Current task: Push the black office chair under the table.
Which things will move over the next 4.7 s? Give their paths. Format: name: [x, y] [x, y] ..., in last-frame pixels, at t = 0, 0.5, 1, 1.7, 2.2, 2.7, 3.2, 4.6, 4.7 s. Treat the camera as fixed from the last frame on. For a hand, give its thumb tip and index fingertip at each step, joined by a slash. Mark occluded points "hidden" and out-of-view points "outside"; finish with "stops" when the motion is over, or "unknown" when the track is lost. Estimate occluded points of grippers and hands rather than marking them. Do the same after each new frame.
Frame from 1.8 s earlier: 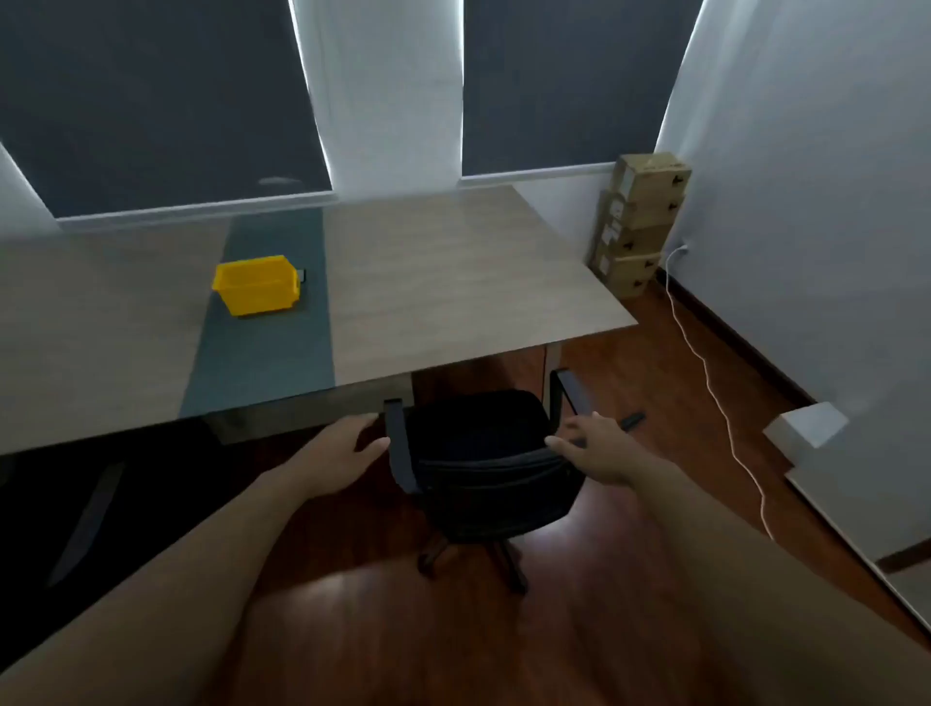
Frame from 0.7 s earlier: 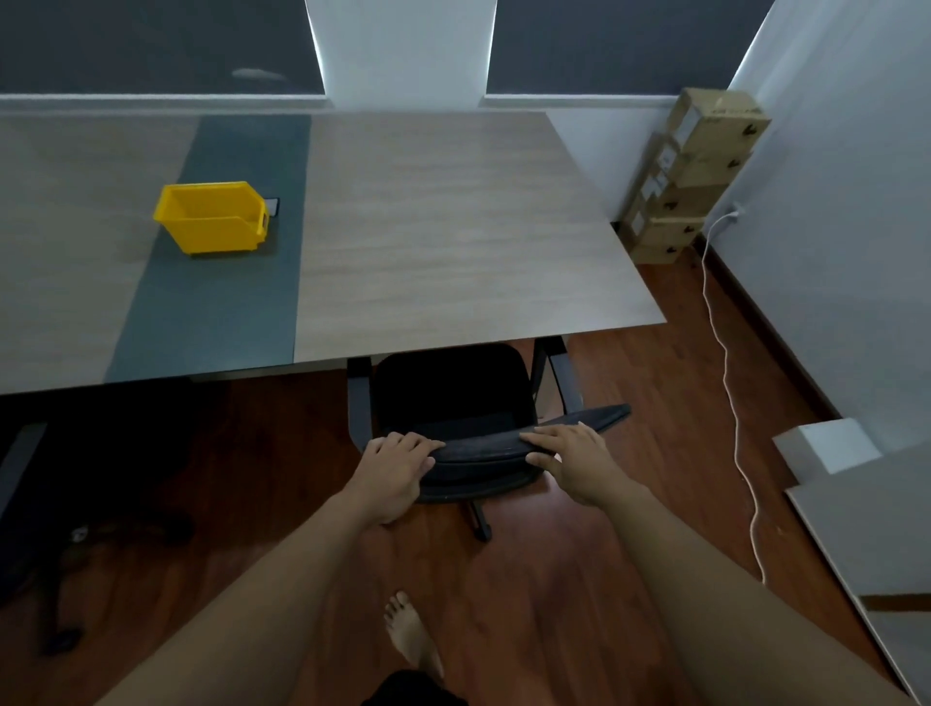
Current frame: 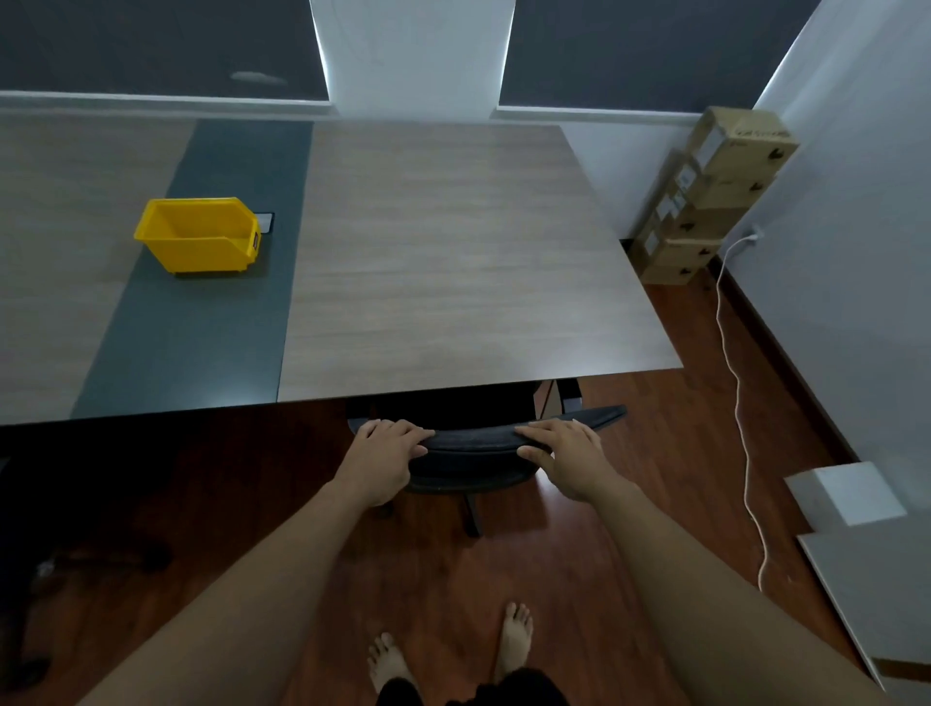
black mesh office chair: [473, 451] [465, 426] [450, 427] [415, 421] stops
black mesh office chair: [22, 546] [22, 546] [22, 546] [22, 546] [22, 546] [22, 546] [22, 546] outside outside
left hand: [411, 447]/[430, 425] [410, 411]/[427, 388] [419, 412]/[386, 390] [77, 605]/[16, 588] outside outside outside outside outside
right hand: [522, 443]/[519, 427] [529, 407]/[523, 394] [517, 407]/[514, 392] [228, 496]/[242, 446] outside outside outside outside outside

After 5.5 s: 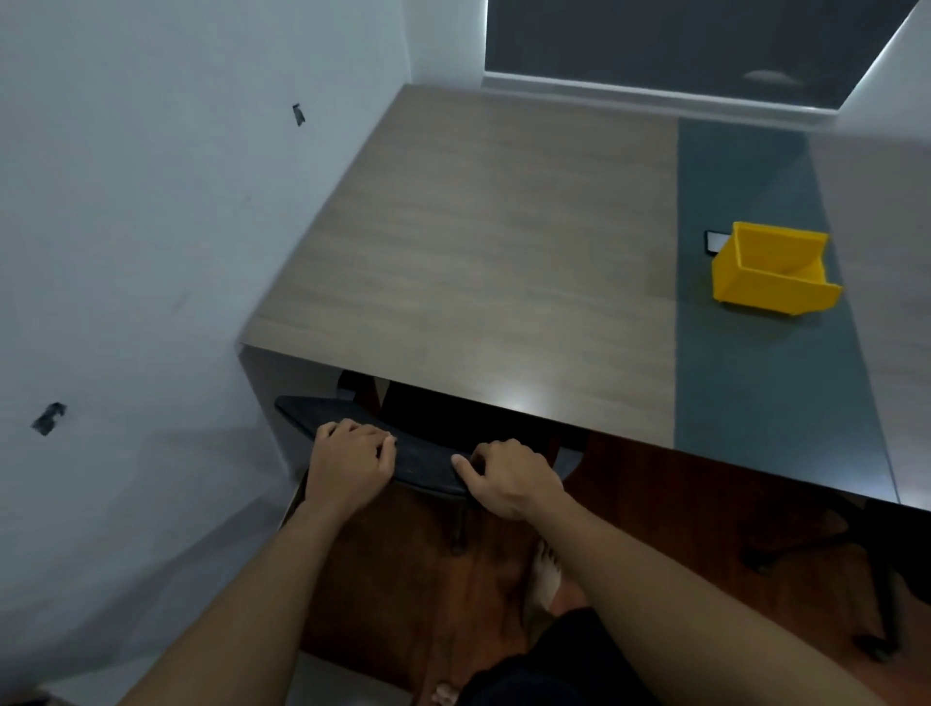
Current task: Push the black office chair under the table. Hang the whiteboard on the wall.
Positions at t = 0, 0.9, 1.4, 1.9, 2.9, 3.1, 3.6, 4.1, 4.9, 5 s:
black mesh office chair: [419, 459] [410, 433] [429, 424] [531, 442] stops
left hand: [384, 437]/[385, 446] [378, 394]/[381, 402] [406, 408]/[404, 397] [519, 457]/[512, 434] [811, 464]/[775, 437] [812, 449]/[775, 422] [789, 435]/[755, 402] [746, 429]/[731, 392] [736, 431]/[730, 389] [736, 430]/[729, 390]
right hand: [451, 454]/[476, 464] [446, 407]/[468, 425] [470, 409]/[495, 409] [623, 483]/[644, 467] outside outside [857, 441]/[863, 422] [805, 434]/[831, 405] stops

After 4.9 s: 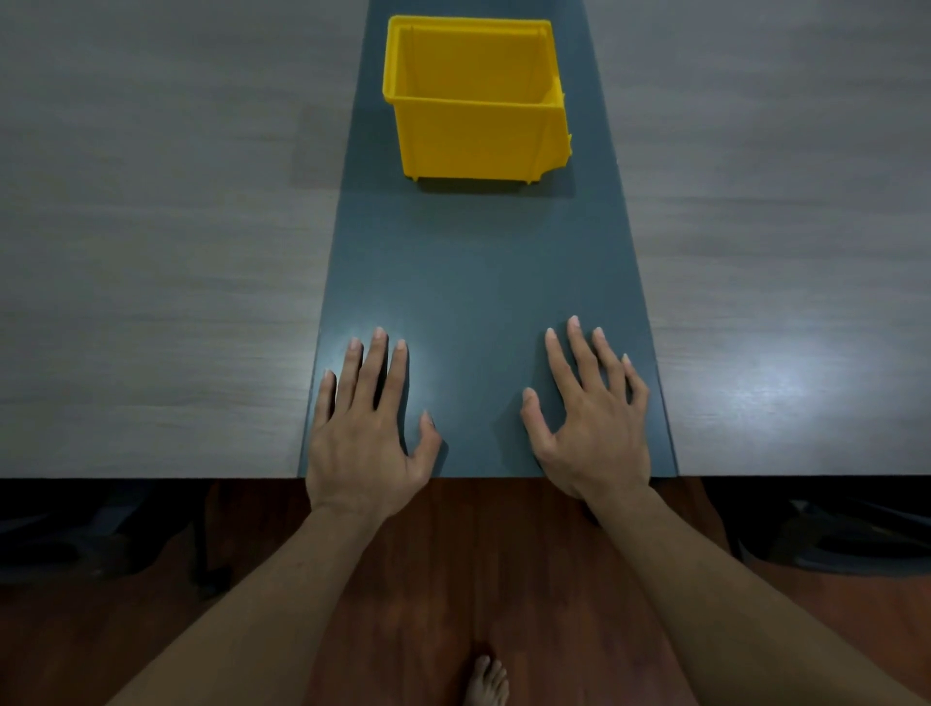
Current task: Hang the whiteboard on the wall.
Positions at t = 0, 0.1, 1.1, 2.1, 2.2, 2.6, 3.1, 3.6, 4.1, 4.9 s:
large wooden table with teal stripe: [477, 160] [478, 160] [478, 152] [480, 153] [482, 150] [485, 138] [486, 111] [479, 65] [475, 7] [475, 7]
left hand: [419, 415]/[393, 341] [419, 413]/[392, 342] [418, 387]/[390, 319] [424, 375]/[395, 310] [424, 374]/[394, 309] [424, 374]/[394, 306] [424, 379]/[393, 307] [418, 355]/[391, 288] [364, 216]/[355, 196] [141, 208]/[98, 206]
right hand: [532, 389]/[561, 329] [532, 389]/[561, 329] [522, 367]/[552, 310] [523, 356]/[552, 303] [524, 356]/[552, 302] [529, 357]/[559, 295] [526, 358]/[560, 291] [520, 345]/[554, 280] [522, 306]/[550, 278] [440, 168]/[451, 157]

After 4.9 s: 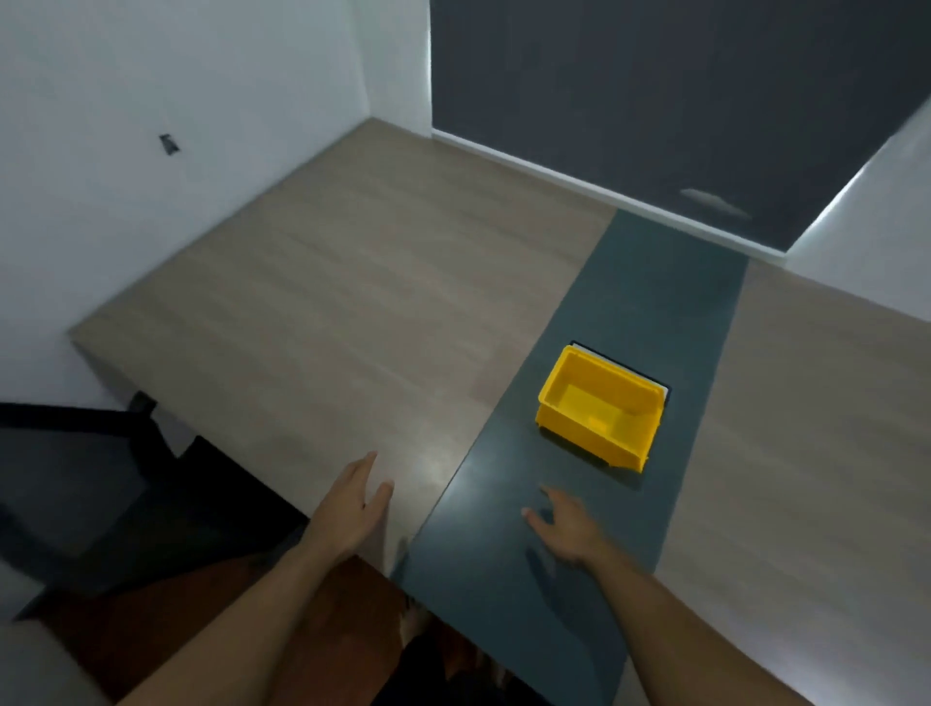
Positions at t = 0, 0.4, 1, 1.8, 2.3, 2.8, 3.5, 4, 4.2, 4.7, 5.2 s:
left hand: [387, 481]/[371, 451] [239, 531]/[213, 499] outside outside outside outside outside outside outside outside outside
right hand: [527, 509]/[544, 485] [408, 476]/[419, 445] outside/[12, 540] outside outside outside outside outside outside outside outside

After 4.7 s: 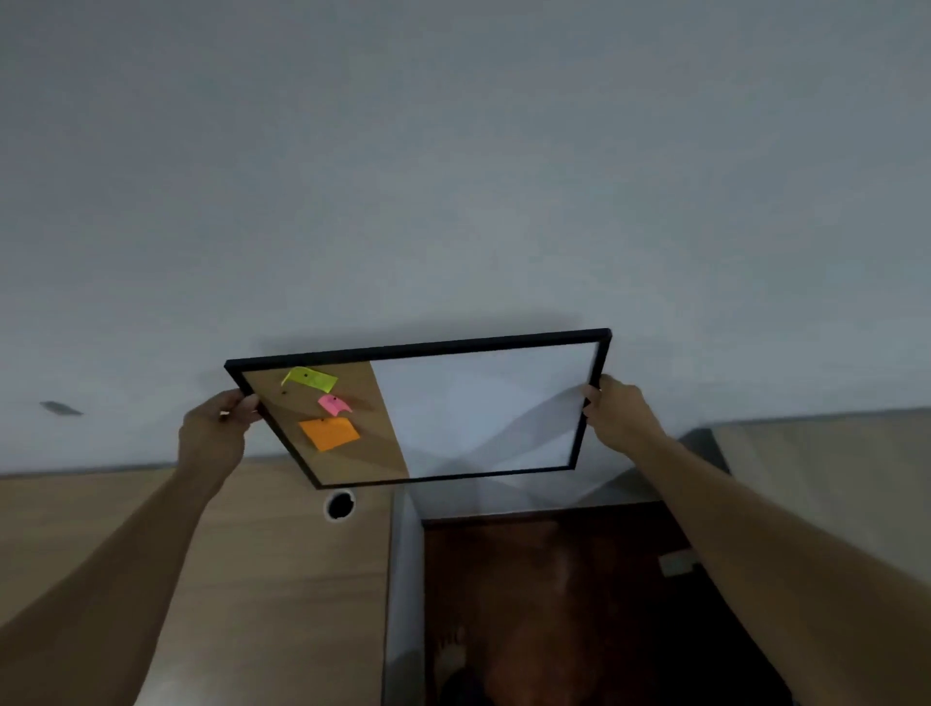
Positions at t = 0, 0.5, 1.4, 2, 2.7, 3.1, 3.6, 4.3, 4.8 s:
black-framed whiteboard with cork panel: [432, 412] [612, 417] [661, 429] [646, 394] [734, 385] [833, 387] [867, 388] [866, 386] [820, 374]
left hand: [254, 404]/[255, 406] [468, 400]/[475, 408] [578, 380]/[574, 379] [556, 374]/[561, 373] [673, 356]/[661, 364] [762, 357]/[753, 354] [792, 371]/[784, 354] [806, 394]/[804, 381] outside
right hand: [592, 396]/[596, 401] [866, 436]/[855, 438] [900, 432]/[889, 434] [831, 366]/[847, 353] [801, 398]/[799, 386] [812, 388]/[812, 374] [823, 385]/[829, 375] [870, 426]/[880, 422] outside

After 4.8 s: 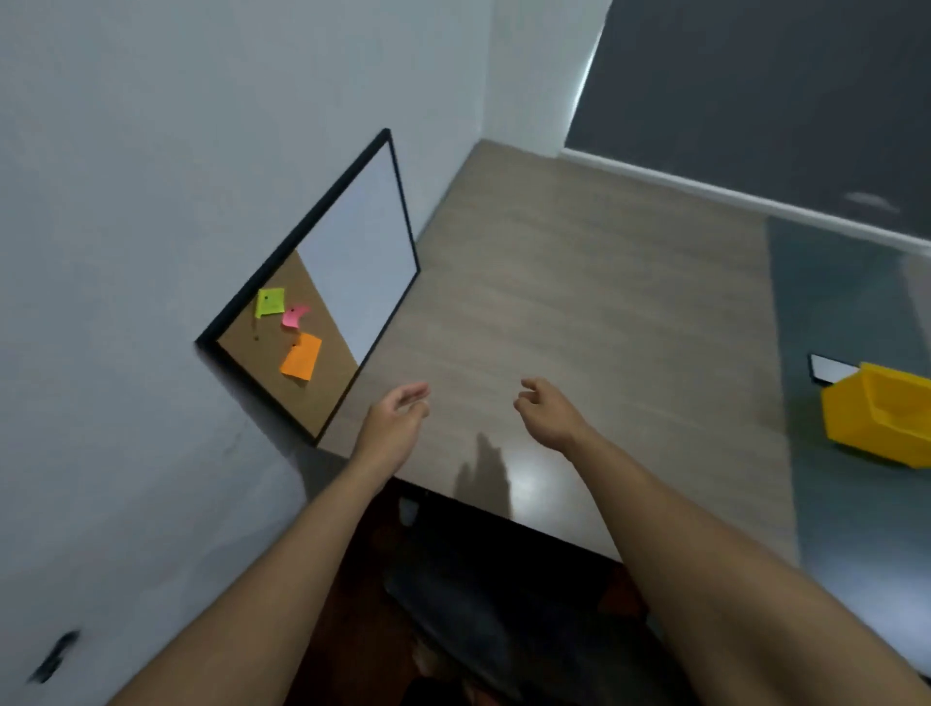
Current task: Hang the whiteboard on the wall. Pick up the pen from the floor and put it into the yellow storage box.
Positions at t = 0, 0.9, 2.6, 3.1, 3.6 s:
left hand: [425, 409]/[429, 391] [841, 654]/[856, 645] unknown
right hand: [520, 399]/[525, 384] outside unknown

